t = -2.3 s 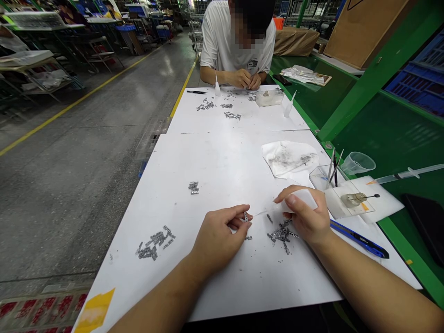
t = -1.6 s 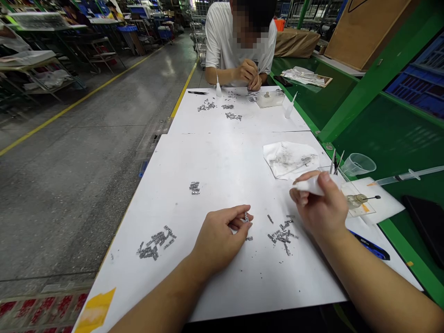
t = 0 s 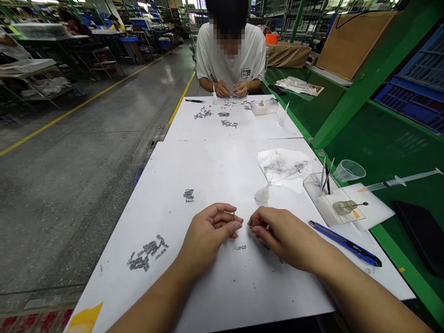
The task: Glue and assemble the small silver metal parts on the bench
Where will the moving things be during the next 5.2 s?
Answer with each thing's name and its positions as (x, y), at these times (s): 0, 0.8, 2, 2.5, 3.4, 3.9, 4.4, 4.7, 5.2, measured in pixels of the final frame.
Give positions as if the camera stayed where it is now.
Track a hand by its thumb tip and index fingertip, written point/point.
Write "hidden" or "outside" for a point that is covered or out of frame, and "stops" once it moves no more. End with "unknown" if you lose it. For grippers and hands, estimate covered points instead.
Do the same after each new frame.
small silver metal assembly: (234, 216) (239, 224) (239, 225) (243, 229) (246, 237) (247, 240) (246, 241) (247, 236) (247, 231)
left hand: (241, 221)/(236, 212) (245, 229)/(239, 223) (245, 232)/(240, 225) (246, 238)/(239, 231) (249, 247)/(242, 237) (250, 250)/(243, 238) (249, 251)/(242, 240) (250, 246)/(245, 238) (243, 231)/(246, 230)
right hand: (258, 229)/(257, 234) (251, 228)/(247, 231) (254, 234)/(247, 237) (256, 233)/(250, 238) (257, 238)/(251, 244) (259, 240)/(254, 249) (260, 240)/(254, 249) (260, 238)/(256, 242) (259, 233)/(257, 237)

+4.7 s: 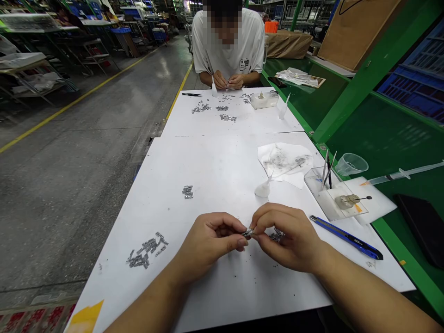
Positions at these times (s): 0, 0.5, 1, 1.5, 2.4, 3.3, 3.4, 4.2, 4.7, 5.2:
left hand: (251, 242)/(246, 234) (243, 228)/(246, 227) (243, 231)/(243, 227) (243, 230)/(243, 227) (245, 228)/(246, 229) (245, 233)/(245, 232) stops
right hand: (261, 235)/(257, 239) (259, 229)/(257, 234) (261, 231)/(256, 239) (259, 229)/(257, 234) (257, 226)/(254, 231) (256, 230)/(247, 230) (258, 229)/(247, 233) (257, 231)/(247, 231) (256, 233)/(244, 233) (258, 231)/(248, 232)

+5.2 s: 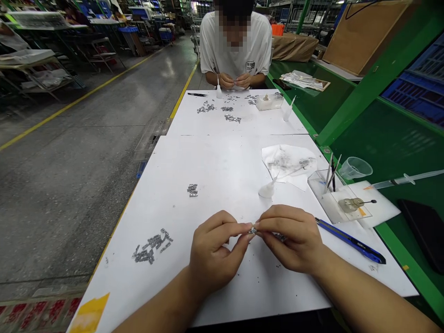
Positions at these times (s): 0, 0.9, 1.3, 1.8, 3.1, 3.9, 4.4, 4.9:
thin metal applicator rod: (364, 203) (364, 203) (364, 203) (364, 203) (323, 244) (306, 238) (386, 201) (322, 242)
left hand: (248, 234)/(254, 228) (245, 233)/(251, 234) (244, 234)/(249, 236) (245, 232)/(249, 236) (240, 232)/(246, 239) (241, 235)/(245, 243) stops
right hand: (263, 230)/(254, 231) (262, 233)/(250, 234) (261, 233)/(251, 233) (264, 233)/(254, 232) (373, 256)/(380, 247) (336, 246)/(340, 236) (415, 194)/(412, 192) (367, 250)/(367, 242)

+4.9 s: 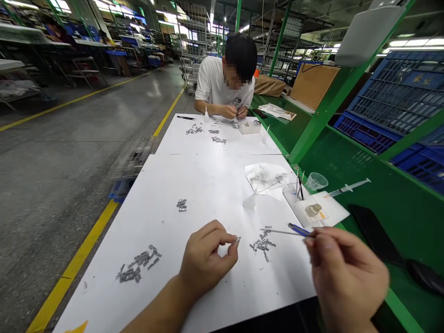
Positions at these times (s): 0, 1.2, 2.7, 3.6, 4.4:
small silver metal assembly: (238, 240) (238, 240) (229, 222) (229, 227) (231, 226)
thin metal applicator rod: (288, 232) (260, 243) (322, 206) stops
left hand: (232, 241)/(236, 245) (233, 241)/(237, 243) (228, 224)/(222, 234) (230, 226)/(223, 234) (229, 229)/(231, 214)
right hand: (316, 236)/(316, 230) (275, 247)/(275, 242) (237, 227)/(228, 217) (237, 228)/(228, 225) (240, 224)/(233, 224)

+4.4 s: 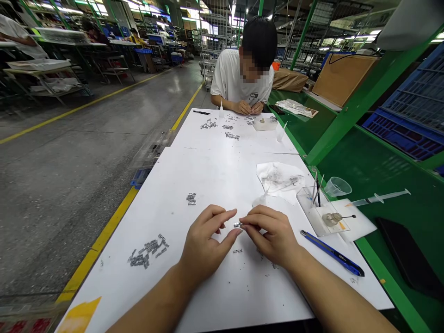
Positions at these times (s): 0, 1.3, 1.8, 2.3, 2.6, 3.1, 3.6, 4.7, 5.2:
small silver metal assembly: (237, 225) (241, 232) (240, 235) (241, 237) (241, 239) (241, 240) (244, 240) (237, 233) (190, 208)
thin metal applicator rod: (345, 217) (345, 217) (317, 231) (286, 247) (273, 248) (276, 250) (358, 219) (340, 217) (340, 217)
left hand: (235, 228)/(239, 212) (236, 233)/(243, 230) (235, 238)/(242, 235) (235, 241)/(242, 234) (235, 243)/(242, 237) (237, 243)/(241, 237) (237, 240)/(245, 238) (235, 233)/(240, 232) (189, 212)/(189, 217)

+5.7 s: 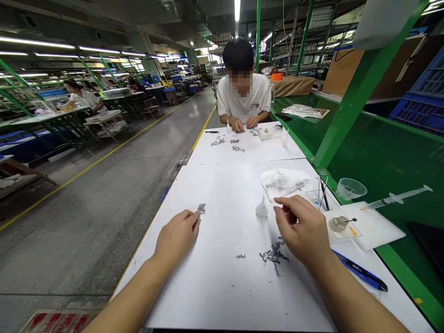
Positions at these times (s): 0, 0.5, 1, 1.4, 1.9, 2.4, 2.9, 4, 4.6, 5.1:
left hand: (197, 220)/(201, 218) (202, 225)/(203, 227) (236, 250)/(240, 241) (236, 252)/(240, 239) (236, 252)/(241, 239) (232, 251)/(237, 240) (234, 251)/(238, 244) (207, 234)/(209, 234) (201, 215)/(207, 212) (191, 213)/(196, 213)
right hand: (279, 209)/(273, 203) (275, 216)/(269, 210) (248, 249)/(238, 241) (248, 248)/(240, 244) (249, 249)/(242, 247) (249, 248)/(242, 247) (249, 250)/(242, 247) (251, 245)/(243, 236) (249, 245)/(239, 239) (249, 247)/(238, 240)

